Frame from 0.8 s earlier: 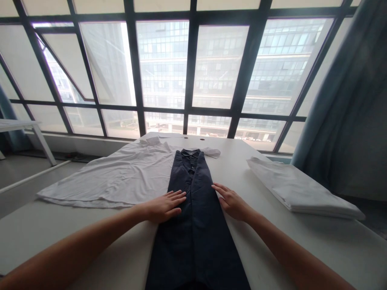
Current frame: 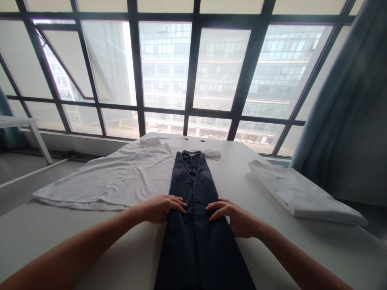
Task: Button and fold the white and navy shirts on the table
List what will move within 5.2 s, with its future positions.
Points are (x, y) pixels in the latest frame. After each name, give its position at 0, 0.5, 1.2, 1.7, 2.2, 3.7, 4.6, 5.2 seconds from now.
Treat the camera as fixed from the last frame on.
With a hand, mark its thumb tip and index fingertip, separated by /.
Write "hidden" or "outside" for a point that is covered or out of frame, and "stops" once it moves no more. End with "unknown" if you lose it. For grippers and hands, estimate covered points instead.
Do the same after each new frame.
navy shirt: (196, 213) (206, 219) (202, 204) stops
left hand: (175, 217)/(187, 215) (187, 236)/(199, 234) (188, 176)/(185, 183) (183, 174)/(181, 177) (206, 239)/(212, 217) (195, 208)/(195, 194) (194, 206)/(192, 191) (191, 202)/(187, 189)
right hand: (216, 231)/(208, 223) (234, 238)/(226, 239) (221, 185)/(221, 193) (223, 185)/(223, 178) (202, 214)/(204, 198) (198, 203)/(199, 189) (200, 191)/(203, 182) (209, 209)/(218, 196)

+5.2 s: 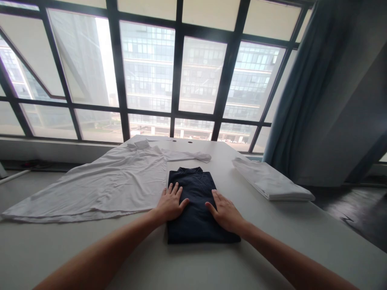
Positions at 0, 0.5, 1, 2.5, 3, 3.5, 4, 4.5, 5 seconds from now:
navy shirt: (197, 204) (197, 204) (222, 201) (274, 178) (273, 179) (271, 180) stops
white long-sleeve shirt: (110, 184) (110, 184) (110, 184) (110, 184) (110, 184) (110, 184) (112, 182) (135, 207) (143, 208)
left hand: (188, 200)/(183, 188) (174, 192)/(172, 184) (175, 193)/(174, 187) (176, 194)/(174, 187) (175, 194)/(174, 188) (175, 194)/(174, 187) (163, 192)/(160, 190) (193, 271)/(188, 265) (145, 181)/(142, 176)
right hand: (206, 203)/(211, 191) (205, 181)/(207, 187) (226, 182)/(224, 182) (236, 176)/(237, 165) unknown

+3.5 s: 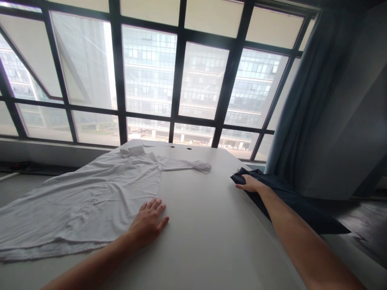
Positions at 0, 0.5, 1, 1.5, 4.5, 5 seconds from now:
white long-sleeve shirt: (97, 198) (94, 197) (114, 234) (131, 227) (197, 227) (188, 235)
left hand: (166, 217)/(166, 207) (150, 216)/(148, 211) outside (132, 198)/(129, 190) (163, 198)/(158, 187) (158, 203)/(156, 189)

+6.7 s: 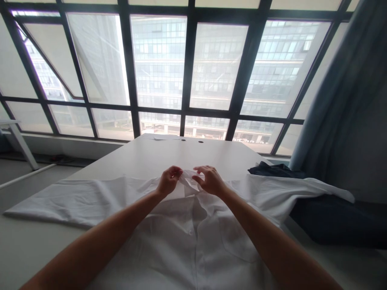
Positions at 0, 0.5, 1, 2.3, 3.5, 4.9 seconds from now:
left hand: (183, 172)/(182, 174) (190, 176)/(189, 173) (189, 176)/(183, 180) (189, 173)/(186, 171) (176, 173)/(179, 171) (194, 190)/(194, 192)
right hand: (194, 176)/(193, 173) (200, 169)/(200, 174) (203, 165)/(201, 167) (193, 179)/(195, 181) (204, 178)/(205, 176) (200, 172)/(200, 169)

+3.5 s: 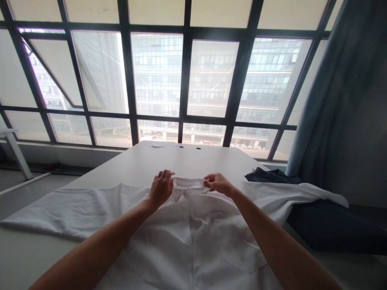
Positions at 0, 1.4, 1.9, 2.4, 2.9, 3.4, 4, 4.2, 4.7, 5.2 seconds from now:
white long-sleeve shirt: (191, 236) (193, 240) (193, 239) (192, 239) (193, 238) (193, 238) (192, 237) (192, 238) (192, 249) (191, 252)
left hand: (174, 180)/(176, 177) (191, 197)/(191, 200) (197, 200)/(193, 200) (181, 184)/(182, 187) (181, 186)/(183, 182) (179, 183)/(177, 182) (175, 182)/(174, 175) (185, 201)/(183, 203) (185, 215)/(181, 216) (190, 208)/(185, 213)
right hand: (201, 184)/(203, 183) (197, 178)/(197, 176) (199, 186)/(196, 181) (194, 183)/(197, 185) (206, 176)/(202, 177) (206, 169)/(205, 171) (207, 178)/(207, 170) (189, 205)/(200, 208) (193, 217)/(199, 221) (194, 205)/(195, 208)

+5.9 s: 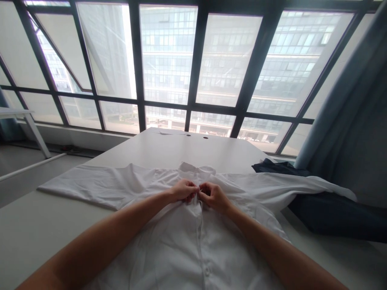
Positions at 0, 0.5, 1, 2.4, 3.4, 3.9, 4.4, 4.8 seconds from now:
white long-sleeve shirt: (198, 226) (198, 227) (199, 227) (199, 223) (196, 208) stops
left hand: (204, 190)/(196, 194) (204, 191)/(197, 197) (202, 192)/(195, 196) (188, 185)/(183, 176) (183, 178)/(182, 170) (183, 178)/(183, 171) (181, 171)/(178, 164) (183, 167)/(181, 166)
right hand: (198, 193)/(197, 193) (198, 190)/(200, 194) (200, 191)/(199, 194) (207, 187)/(206, 181) (211, 164)/(204, 160) (215, 164)/(211, 162) (202, 177)/(207, 174) (202, 177)/(206, 175)

